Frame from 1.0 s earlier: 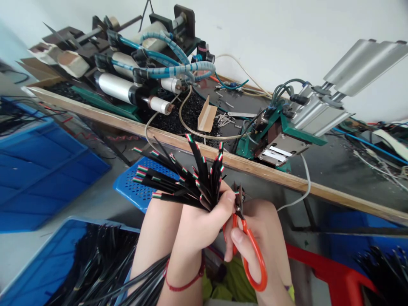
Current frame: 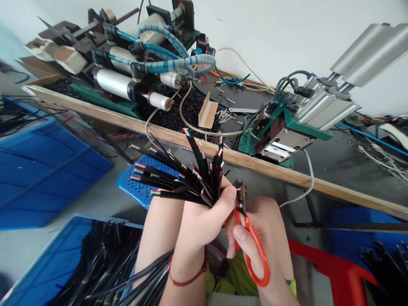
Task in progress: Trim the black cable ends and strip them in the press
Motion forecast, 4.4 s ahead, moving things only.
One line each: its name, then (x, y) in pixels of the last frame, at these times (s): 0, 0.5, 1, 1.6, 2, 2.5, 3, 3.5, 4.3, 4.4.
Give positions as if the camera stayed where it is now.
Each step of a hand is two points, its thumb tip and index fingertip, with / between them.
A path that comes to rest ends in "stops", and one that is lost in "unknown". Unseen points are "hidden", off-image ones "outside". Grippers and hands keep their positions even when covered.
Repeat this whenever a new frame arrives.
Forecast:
right hand: (226, 225)/(229, 254) (229, 224)/(229, 253) (231, 224)/(228, 251) (225, 225)/(230, 252) (231, 224)/(230, 258) (233, 224)/(229, 256) (232, 224)/(229, 259) (232, 223)/(227, 259) (234, 225)/(232, 264) (234, 225)/(234, 263)

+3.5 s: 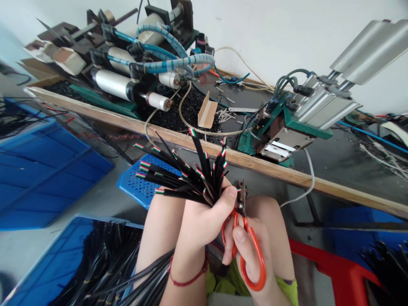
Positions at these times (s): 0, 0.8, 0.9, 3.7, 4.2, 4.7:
bundle of black cables: (200, 184) (202, 184) (202, 184) (209, 171) (216, 179) (218, 180)
red-handled scissors: (243, 233) (246, 234) (246, 235) (355, 168) stops
single black cable: hidden hidden hidden hidden (244, 179) (274, 168)
left hand: (232, 186)/(229, 202) (234, 187)/(229, 203) (235, 187)/(229, 203) (238, 173)/(235, 181) (247, 180)/(237, 198) (248, 179)/(247, 192)

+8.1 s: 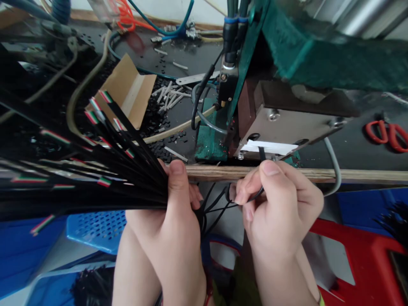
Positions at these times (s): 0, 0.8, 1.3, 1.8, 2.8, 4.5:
bundle of black cables: (133, 180) (112, 277) hidden hidden hidden (75, 249)
single black cable: (263, 155) (224, 235) outside (183, 251) (174, 279) hidden
left hand: (181, 158)/(180, 184) (197, 247)/(197, 234) unknown
right hand: (258, 161)/(246, 196) (218, 266)/(209, 292) outside (178, 276)/(178, 295) (169, 294)/(168, 281) (133, 265)/(170, 295)

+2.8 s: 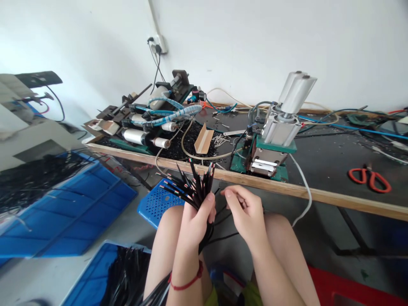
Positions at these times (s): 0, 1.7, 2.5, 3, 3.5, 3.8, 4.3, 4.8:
bundle of black cables: (194, 190) (193, 183) (197, 186) (192, 191) (198, 199) (200, 205) (203, 199) (204, 196)
red-handled scissors: (369, 178) (369, 178) (363, 178) (363, 167) (253, 213) (246, 216) (258, 216) (257, 209)
left hand: (215, 190)/(209, 206) (213, 183)/(211, 186) (213, 187)/(216, 192) (211, 191)/(210, 212) (218, 201)/(214, 217) (221, 211)/(218, 215) (224, 204)/(221, 222) (225, 200)/(227, 203)
right hand: (225, 189)/(220, 198) (208, 193)/(218, 209) (362, 166)/(385, 174) (361, 148)/(369, 169) (241, 202)/(245, 222) (220, 212)/(218, 207) (233, 211)/(233, 211) (241, 199)/(237, 193)

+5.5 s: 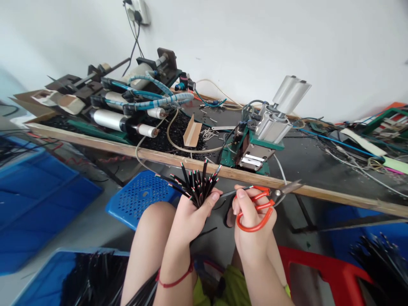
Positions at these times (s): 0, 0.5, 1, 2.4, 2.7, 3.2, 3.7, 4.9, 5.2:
bundle of black cables: (196, 189) (201, 188) (201, 190) (208, 189) stops
red-handled scissors: (259, 208) (235, 210) (237, 210) (231, 231) (231, 231) (234, 231) (235, 230) stops
single black cable: (235, 192) (223, 195) (223, 197) hidden hidden hidden hidden hidden hidden
left hand: (219, 190)/(219, 195) (218, 188)/(222, 193) (220, 192)/(223, 201) (224, 196)/(228, 202) (225, 197)/(229, 203) (225, 197)/(227, 203) (225, 198)/(227, 203) (225, 199)/(230, 200) (225, 199)/(230, 205)
right hand: (237, 189)/(235, 203) (218, 195)/(216, 206) (219, 198)/(219, 211) (217, 217)/(229, 250) (217, 218)/(231, 250) (220, 217)/(228, 254) (221, 217)/(230, 253) (220, 217)/(231, 257) (220, 218)/(233, 257)

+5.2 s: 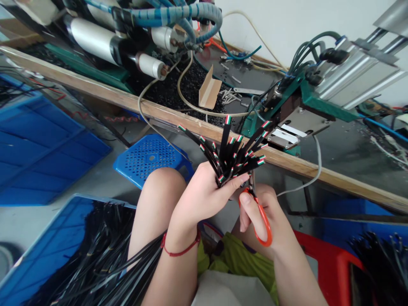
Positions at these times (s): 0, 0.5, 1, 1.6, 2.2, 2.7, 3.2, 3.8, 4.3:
bundle of black cables: (228, 160) (228, 160) (207, 153) (195, 145) (215, 137) (216, 130) (224, 126) stops
red-handled scissors: (255, 210) (257, 209) (381, 162) (371, 162) stops
single black cable: hidden hidden hidden (229, 163) (283, 137) (281, 136) (281, 135) (282, 133) (282, 132)
left hand: (247, 173)/(252, 181) (248, 174)/(250, 182) (235, 157)/(234, 166) (235, 146)/(227, 153) (246, 130)/(232, 144) (238, 125)/(233, 136) (243, 121)/(238, 131) stops
right hand: (238, 194)/(243, 234) (237, 196)/(245, 233) (358, 156)/(386, 175) (225, 163)/(216, 161) (289, 131)/(260, 155) (281, 138)/(255, 150) (279, 139)/(261, 156) (281, 135)/(262, 152) (282, 134)/(262, 150)

